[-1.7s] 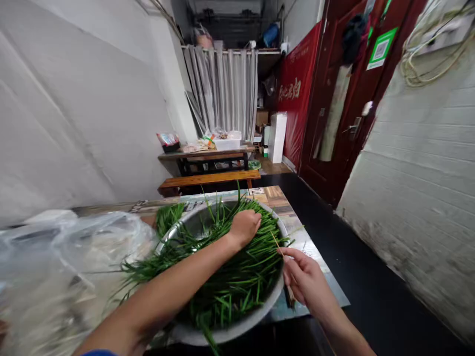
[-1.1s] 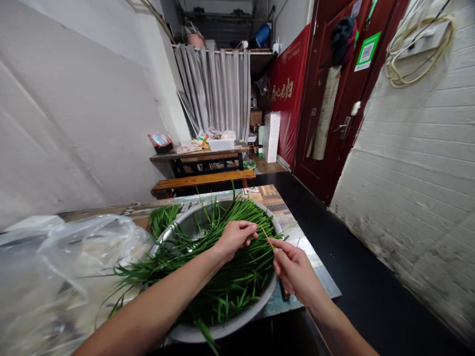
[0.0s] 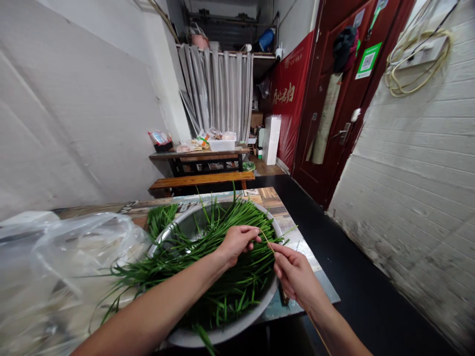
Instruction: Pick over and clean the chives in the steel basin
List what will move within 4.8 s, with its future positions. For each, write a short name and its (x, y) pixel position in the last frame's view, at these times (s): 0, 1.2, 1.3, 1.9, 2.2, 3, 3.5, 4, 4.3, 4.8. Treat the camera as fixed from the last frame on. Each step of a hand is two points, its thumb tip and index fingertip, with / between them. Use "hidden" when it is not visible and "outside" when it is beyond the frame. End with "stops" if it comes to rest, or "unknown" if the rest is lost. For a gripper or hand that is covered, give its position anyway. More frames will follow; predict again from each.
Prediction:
left hand: (262, 231)/(263, 232) (258, 230)/(260, 230) (258, 230)/(259, 229) (259, 224)/(261, 225) (257, 222)/(259, 222) (258, 232)/(258, 232) (262, 231)/(264, 228) (265, 231)/(266, 230) stops
right hand: (273, 251)/(265, 243) (276, 253)/(274, 257) (274, 251)/(274, 257) (275, 250)/(275, 254) (274, 247)/(273, 252) (277, 250)/(276, 255) (276, 251)/(273, 252) stops

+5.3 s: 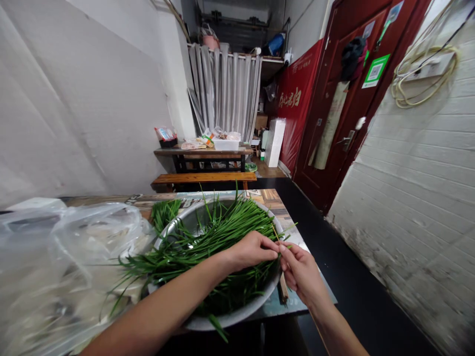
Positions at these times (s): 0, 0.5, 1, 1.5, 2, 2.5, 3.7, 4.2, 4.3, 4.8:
small bunch of green chives: (278, 248) (273, 257) (274, 257) (274, 255) (274, 255) (279, 245) (275, 256) (273, 252) (272, 250) (270, 247)
left hand: (278, 254)/(284, 255) (262, 240)/(261, 241) (266, 234)/(270, 233) (271, 230)/(272, 233) (270, 232)/(272, 233) (281, 250)/(285, 249) (264, 225)/(264, 227) (264, 218)/(265, 222) (265, 217)/(266, 220) (266, 224)/(267, 224)
right hand: (281, 244)/(277, 245) (279, 255)/(277, 255) (281, 252)/(278, 256) (281, 252)/(276, 252) (281, 251)/(276, 251) (285, 244)/(284, 246) (284, 253)/(278, 256) (280, 248)/(273, 252) (279, 246)/(272, 249) (276, 241)/(271, 245)

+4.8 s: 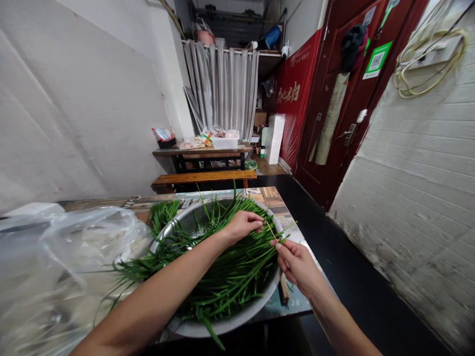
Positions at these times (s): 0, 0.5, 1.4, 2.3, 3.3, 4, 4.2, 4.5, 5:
thin bamboo skewer: (275, 237) (273, 237) (367, 245) (280, 242) (280, 245) (276, 246) stops
small bunch of green chives: (268, 248) (267, 248) (317, 234) (273, 252) (272, 256) (269, 256) stops
left hand: (265, 224)/(266, 225) (264, 227)/(266, 224) (235, 285)/(243, 289) (255, 222)/(254, 223) unknown
right hand: (274, 242)/(270, 246) (274, 242)/(270, 245) (364, 220)/(354, 213) (281, 245)/(286, 263) (281, 251)/(286, 264) (275, 251)/(280, 266) (275, 251)/(278, 264) (275, 251)/(278, 263) (276, 250)/(273, 256)

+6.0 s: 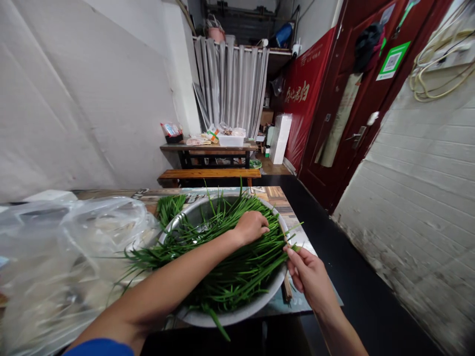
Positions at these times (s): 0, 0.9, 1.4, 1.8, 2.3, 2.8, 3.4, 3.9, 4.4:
left hand: (270, 232)/(269, 230) (275, 228)/(278, 224) (276, 218)/(275, 223) (231, 226)/(233, 224) (267, 228)/(267, 230) (263, 218)/(265, 219) (271, 219)/(271, 221) (257, 188)/(254, 188) (260, 191)/(258, 191)

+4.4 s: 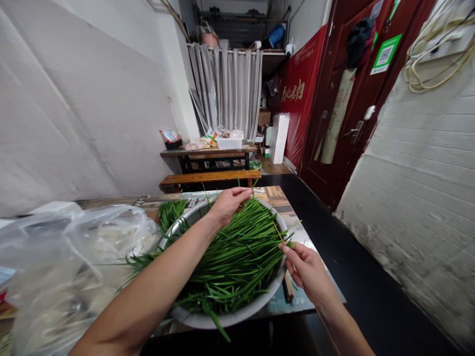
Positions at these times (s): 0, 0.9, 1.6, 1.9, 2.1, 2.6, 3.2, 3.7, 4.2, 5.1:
left hand: (255, 192)/(254, 192) (269, 221)/(270, 221) (268, 218)/(268, 222) (268, 219)/(269, 222) (268, 218)/(269, 223) (269, 219)/(270, 223) (285, 241)/(284, 252) (263, 229)/(265, 231) (269, 226)/(274, 221) (273, 223)/(275, 217)
right hand: (282, 246)/(282, 255) (279, 242)/(278, 250) (278, 243)/(282, 256) (278, 244)/(282, 257) (278, 244)/(279, 254) (279, 244)/(280, 256) (284, 243)/(280, 236) (288, 254)/(287, 262) (283, 245)/(288, 260) (283, 246)/(290, 261)

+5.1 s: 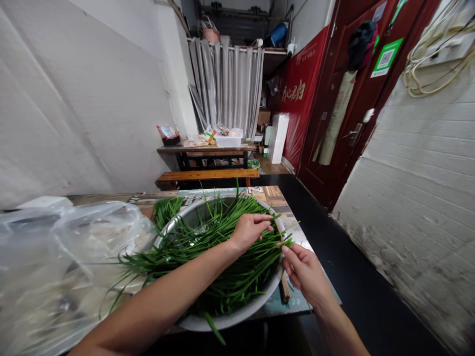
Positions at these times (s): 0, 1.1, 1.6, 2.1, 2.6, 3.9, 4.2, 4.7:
left hand: (272, 223)/(274, 218) (280, 239)/(286, 237) (267, 234)/(265, 235) (265, 229)/(265, 229) (272, 225)/(272, 226) (273, 228)/(274, 226) (281, 244)/(282, 241) (264, 249)/(264, 252)
right hand: (281, 247)/(288, 263) (285, 244)/(281, 242) (286, 247)/(285, 254) (283, 247)/(281, 252) (280, 246)/(278, 252) (280, 247)/(282, 259) (282, 245)/(289, 263) (285, 243)/(284, 240)

